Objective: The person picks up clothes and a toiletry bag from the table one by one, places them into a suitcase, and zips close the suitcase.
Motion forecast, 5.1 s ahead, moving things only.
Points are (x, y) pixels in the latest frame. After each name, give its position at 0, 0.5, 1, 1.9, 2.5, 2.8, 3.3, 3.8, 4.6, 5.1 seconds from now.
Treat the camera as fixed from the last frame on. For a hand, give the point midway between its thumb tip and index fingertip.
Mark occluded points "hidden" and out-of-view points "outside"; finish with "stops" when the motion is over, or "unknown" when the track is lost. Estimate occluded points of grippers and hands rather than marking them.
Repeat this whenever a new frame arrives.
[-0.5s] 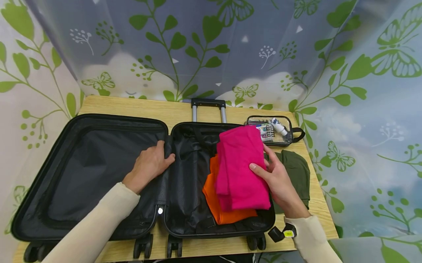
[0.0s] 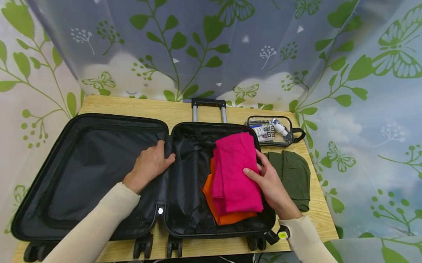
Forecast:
right hand: (247, 157) (249, 160) (257, 161) (267, 161) (280, 158) (286, 160) (293, 163) (297, 168) (305, 172) (301, 174)

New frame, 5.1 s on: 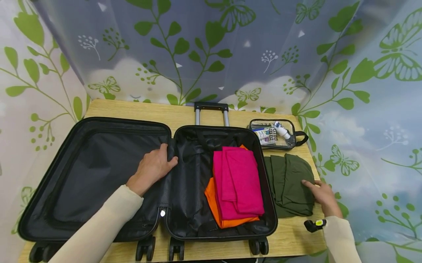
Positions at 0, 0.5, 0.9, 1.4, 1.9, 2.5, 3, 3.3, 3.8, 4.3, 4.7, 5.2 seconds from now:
folded olive green garment: (289, 185) (290, 185) (290, 185) (294, 183) (298, 174) (303, 164) (299, 160) (293, 159) (275, 159) (255, 164) (241, 168) (235, 177)
right hand: (304, 177) (302, 175) (302, 174) (303, 168) (310, 158) (317, 150) (314, 145) (306, 143) (285, 143) (267, 147) (252, 153) (247, 160)

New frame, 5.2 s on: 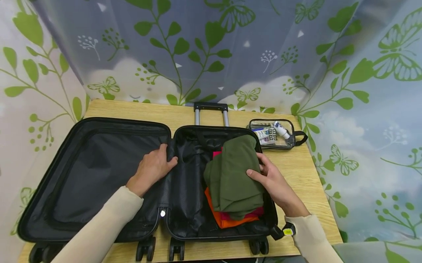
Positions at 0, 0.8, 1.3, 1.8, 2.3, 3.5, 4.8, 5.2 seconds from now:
right hand: (247, 160) (256, 165) (261, 163) (255, 167) (258, 166) (277, 155) (273, 148) (272, 147)

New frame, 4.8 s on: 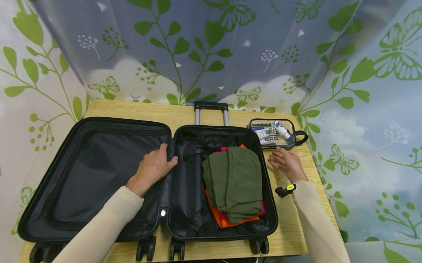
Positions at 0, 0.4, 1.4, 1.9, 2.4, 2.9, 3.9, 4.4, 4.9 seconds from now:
clear toiletry bag with black trim: (273, 134) (273, 134) (274, 135) (280, 139) (284, 141) (287, 147) (297, 142) (287, 140) (267, 147)
right hand: (273, 148) (273, 147) (271, 146) (277, 146) (282, 147) (292, 151) (308, 142) (299, 139) (281, 144)

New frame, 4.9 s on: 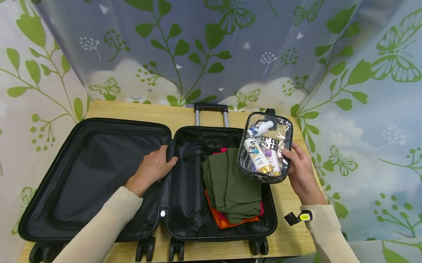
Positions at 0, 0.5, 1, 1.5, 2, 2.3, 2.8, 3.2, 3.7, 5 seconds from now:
clear toiletry bag with black trim: (266, 147) (247, 154) (236, 159) (224, 165) (214, 173) (209, 175) (200, 179) (195, 181) stops
right hand: (280, 144) (262, 150) (251, 154) (240, 158) (231, 163) (225, 166) (216, 170) (209, 172) (211, 170) (229, 155)

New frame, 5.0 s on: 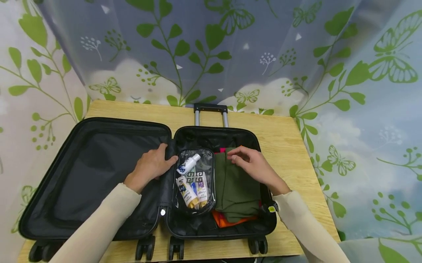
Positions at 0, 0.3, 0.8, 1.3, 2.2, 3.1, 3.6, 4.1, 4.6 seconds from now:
left hand: (174, 149) (174, 149) (173, 149) (174, 149) (173, 149) (158, 146) (110, 141) (78, 146) (66, 148)
right hand: (229, 155) (237, 143) (245, 132) (248, 132) (254, 143) stops

